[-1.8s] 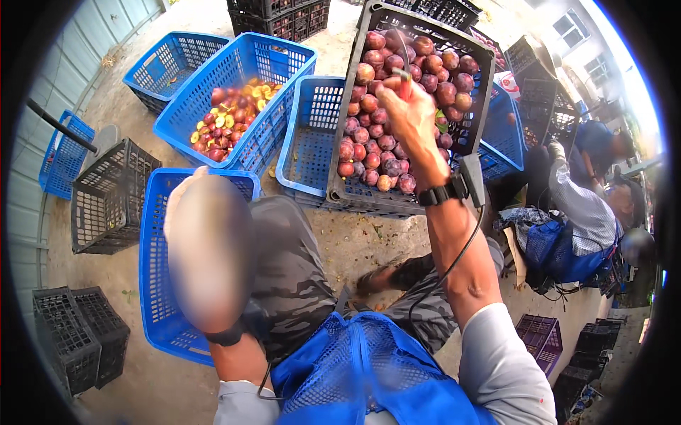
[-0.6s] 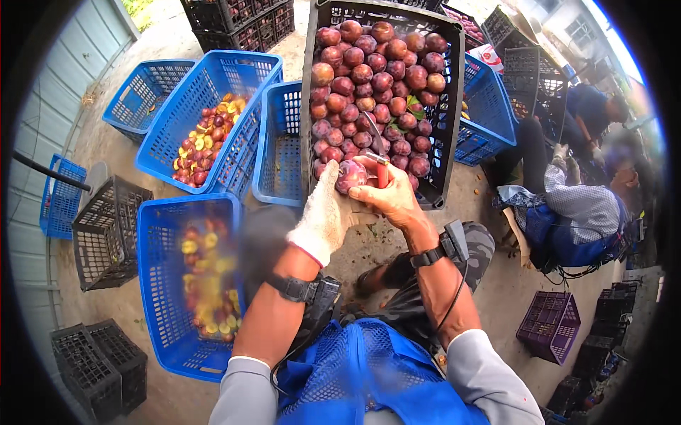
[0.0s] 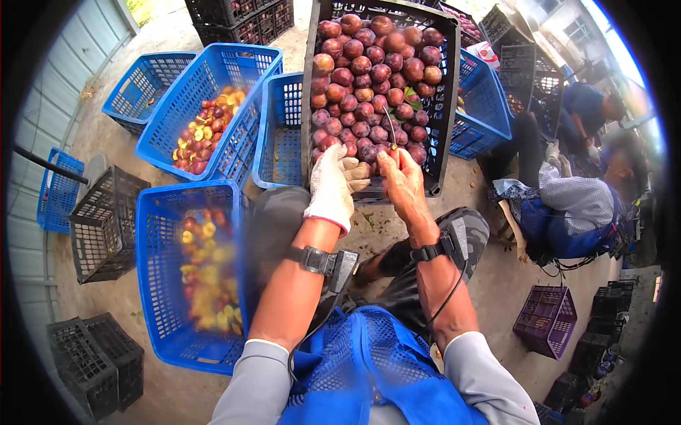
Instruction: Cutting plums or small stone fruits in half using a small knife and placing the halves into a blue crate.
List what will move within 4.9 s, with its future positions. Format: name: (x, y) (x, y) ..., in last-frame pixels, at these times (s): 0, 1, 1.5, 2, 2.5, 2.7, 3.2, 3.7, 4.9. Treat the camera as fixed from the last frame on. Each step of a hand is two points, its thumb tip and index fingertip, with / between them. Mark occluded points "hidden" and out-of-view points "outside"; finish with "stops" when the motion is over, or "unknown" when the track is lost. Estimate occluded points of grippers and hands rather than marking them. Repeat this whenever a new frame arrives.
small curved knife: (394, 143) (384, 155) (366, 170) (372, 171) (351, 182) (402, 146) (348, 194) (347, 185) (366, 221)
purple-red plum: (348, 168) (341, 179) (348, 184) (355, 187) (343, 189) (333, 182) (336, 181) (340, 178) (348, 204)
left hand: (342, 147)/(353, 152) (337, 157)/(361, 162) (344, 162)/(359, 170) (359, 170)/(364, 173) (340, 166)/(350, 173) (329, 164)/(347, 170) (321, 154)/(345, 161) (338, 152)/(328, 138) (357, 207)/(361, 189)
right hand: (390, 161)/(392, 171) (387, 174)/(395, 182) (374, 191)/(380, 196) (376, 187)/(376, 210) (357, 197)/(370, 201) (397, 169)/(405, 179) (347, 218)/(353, 223) (350, 196)/(351, 220) (369, 227)/(373, 253)

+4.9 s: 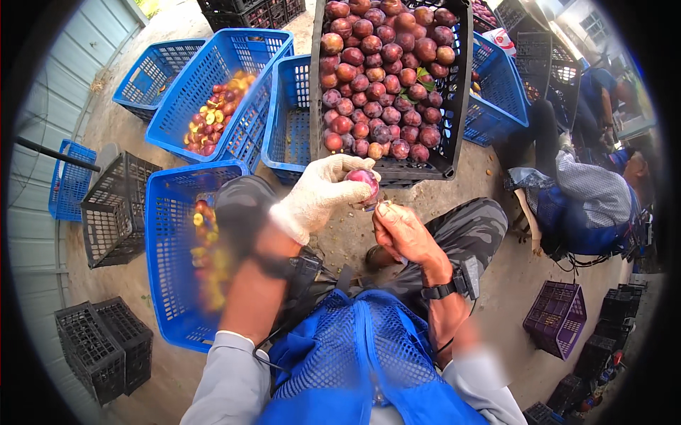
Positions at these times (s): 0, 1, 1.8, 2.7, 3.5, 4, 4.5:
small curved knife: (380, 204) (409, 156) (444, 121) (419, 65) (380, 150) (388, 151) (374, 165)
purple-red plum: (362, 186) (391, 187) (378, 168) hidden hidden hidden hidden
red plum: hidden hidden hidden (407, 83) (362, 167) (373, 168) (368, 171)
left hand: (370, 189)/(375, 171) (388, 165)/(390, 165) (372, 146)/(389, 156) (338, 167)/(349, 158) (359, 150)/(376, 153) (369, 151)/(381, 152) (359, 153)/(376, 162)
right hand: (383, 210)/(387, 237) (403, 165)/(395, 169) (433, 134)/(418, 150) (407, 85)/(421, 82) (387, 176)/(389, 179) (392, 173)/(389, 182) (389, 180)/(403, 180)

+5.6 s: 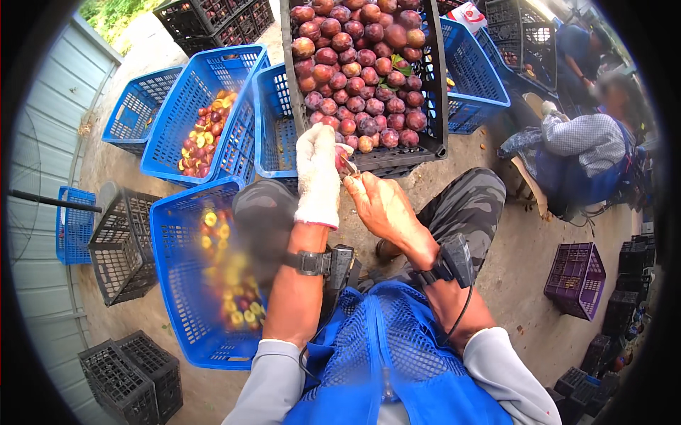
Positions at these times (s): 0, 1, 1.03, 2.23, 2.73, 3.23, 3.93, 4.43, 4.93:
small curved knife: (350, 168) (373, 195) (373, 198) (401, 140) (369, 181) (371, 62) (373, 52) (337, 137) (355, 147)
red plum: (339, 160) (363, 179) (362, 182) (384, 165) (376, 195) (334, 168) hidden hidden hidden
dark red plum: hidden hidden hidden hidden hidden hidden (363, 69) (345, 158) (344, 166)
left hand: (329, 133)/(330, 129) (365, 174)/(369, 166) (365, 179)/(370, 170) (377, 159)/(377, 157) (375, 161)/(387, 172) (322, 149)/(350, 158) (268, 178)/(284, 167) (330, 149)/(348, 144) (330, 141)/(357, 146)
right hand: (351, 186)/(360, 189) (376, 200)/(374, 225) (378, 203)/(378, 226) (384, 157)/(381, 160) (377, 178)/(381, 169) (361, 92)/(356, 113) (357, 65)/(374, 67) (349, 160)/(360, 145) (368, 168)/(375, 173)

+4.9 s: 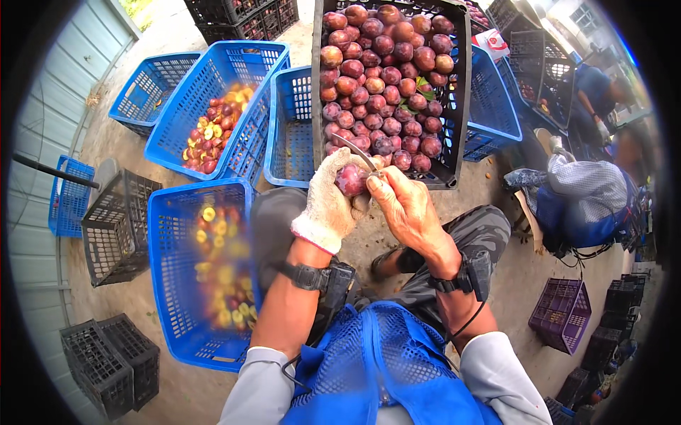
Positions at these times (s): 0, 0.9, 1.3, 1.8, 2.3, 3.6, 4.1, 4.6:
small curved knife: (367, 161) (379, 179) (370, 169) (371, 185) (352, 171) (279, 186) hidden hidden
dark red plum: (352, 178) (367, 196) (360, 185) (340, 175) (346, 165) (273, 169) hidden hidden
left hand: (342, 151)/(368, 160) (373, 172)/(383, 180) (360, 163)/(373, 175) (325, 149)/(352, 156) (326, 136)/(356, 146) (261, 140)/(278, 127) (234, 150)/(258, 126) (287, 163)/(324, 148)
right hand: (377, 185)/(383, 190) (384, 205)/(392, 202) (380, 197)/(381, 199) (378, 202)/(381, 212) (356, 197)/(361, 199) (273, 197)/(276, 212) (252, 175)/(260, 190) (286, 180)/(289, 196)

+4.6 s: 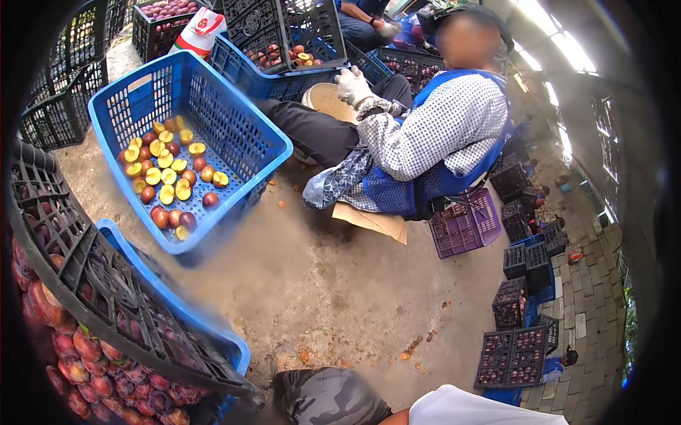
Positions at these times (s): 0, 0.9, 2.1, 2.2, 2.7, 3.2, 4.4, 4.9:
small curved knife: hidden outside (174, 362) (175, 361) (176, 358) (195, 402) (86, 335) (82, 264)
dark red plum: hidden outside (180, 395) (185, 391) (182, 397) (223, 408) hidden hidden

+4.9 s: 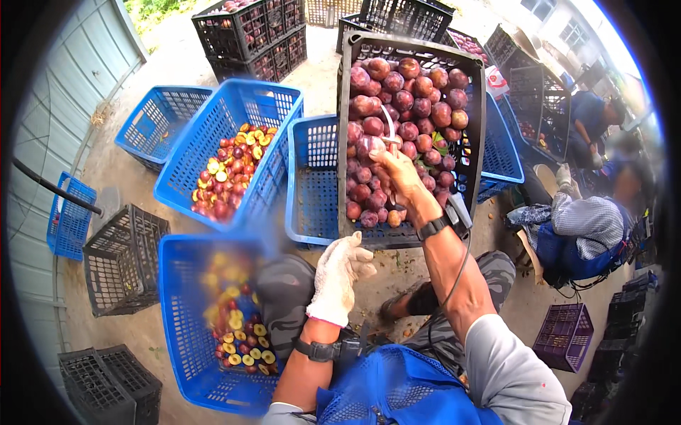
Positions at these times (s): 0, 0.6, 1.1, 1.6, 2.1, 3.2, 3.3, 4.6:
small curved knife: (392, 133) (390, 224) (376, 235) (358, 234) (378, 248) (396, 255) (393, 254) hidden
red-orange plum: (370, 150) (360, 237) (368, 246) (365, 237) (362, 236) (377, 249) (376, 246) (326, 237)
left hand: (348, 239)/(360, 236) (350, 216)/(375, 216) (360, 220)/(379, 225) (350, 219)/(369, 224) (341, 212)/(377, 220) (390, 253)/(387, 232) (391, 252)/(387, 231) (332, 247)/(328, 215)
right hand: (374, 159)/(375, 159) (396, 248)/(401, 247) (381, 254)/(393, 257) (379, 249)/(391, 245) (387, 275)/(387, 281) (408, 275)/(409, 292) (404, 275)/(403, 292) (343, 259)/(341, 274)

